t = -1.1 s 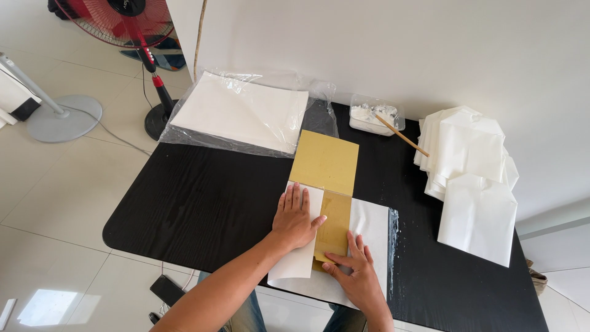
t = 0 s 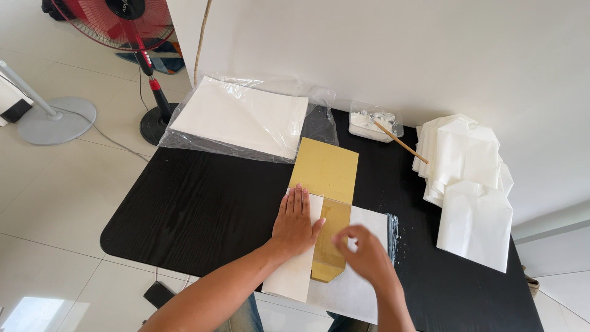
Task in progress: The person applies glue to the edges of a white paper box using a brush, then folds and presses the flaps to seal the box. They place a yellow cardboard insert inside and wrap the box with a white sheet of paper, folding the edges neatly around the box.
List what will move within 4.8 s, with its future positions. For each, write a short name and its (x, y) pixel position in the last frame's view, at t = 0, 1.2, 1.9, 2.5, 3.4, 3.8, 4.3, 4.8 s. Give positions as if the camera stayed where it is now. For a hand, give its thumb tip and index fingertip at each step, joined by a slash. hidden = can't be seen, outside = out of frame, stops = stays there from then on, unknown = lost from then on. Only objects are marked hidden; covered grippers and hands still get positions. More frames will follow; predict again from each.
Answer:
white paper sheet: (302, 263) (301, 253) (304, 252) (307, 252) (308, 251) (315, 250) (313, 252) (311, 252)
left hand: (324, 217)/(306, 190) (289, 253)/(293, 228) (277, 327)/(289, 280) (284, 271)/(294, 240) (291, 265)/(306, 217) (294, 280)/(309, 236) outside/(299, 292) (302, 257)/(306, 235)
right hand: (333, 237)/(335, 239) (323, 203)/(331, 216) (315, 204)/(339, 213) (314, 203)/(338, 213) (320, 202)/(330, 212) (318, 200)/(340, 210) (317, 201)/(341, 211) (319, 201)/(332, 211)

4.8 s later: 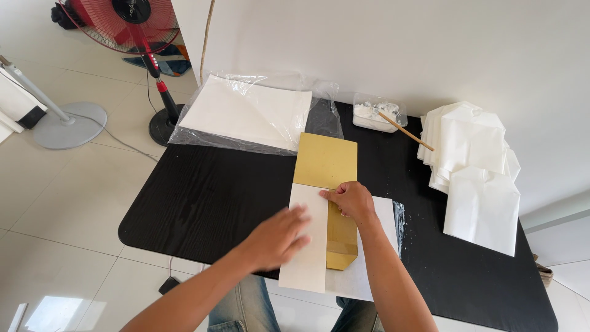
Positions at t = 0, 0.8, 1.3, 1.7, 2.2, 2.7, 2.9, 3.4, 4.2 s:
left hand: (308, 245)/(311, 224) (318, 235)/(317, 201) (315, 236)/(315, 202) (320, 236)/(319, 206) (322, 230)/(320, 202) (328, 241)/(327, 207) (327, 242)/(325, 208) (324, 244)/(323, 206) (325, 241)/(324, 197)
right hand: (324, 192)/(337, 201) (386, 296)/(378, 310) (378, 238)/(381, 254) (339, 223)/(334, 230) (328, 225)/(326, 237) (327, 222)/(321, 239) (331, 220)/(325, 232) (348, 227)/(350, 212) (346, 264)/(351, 226)

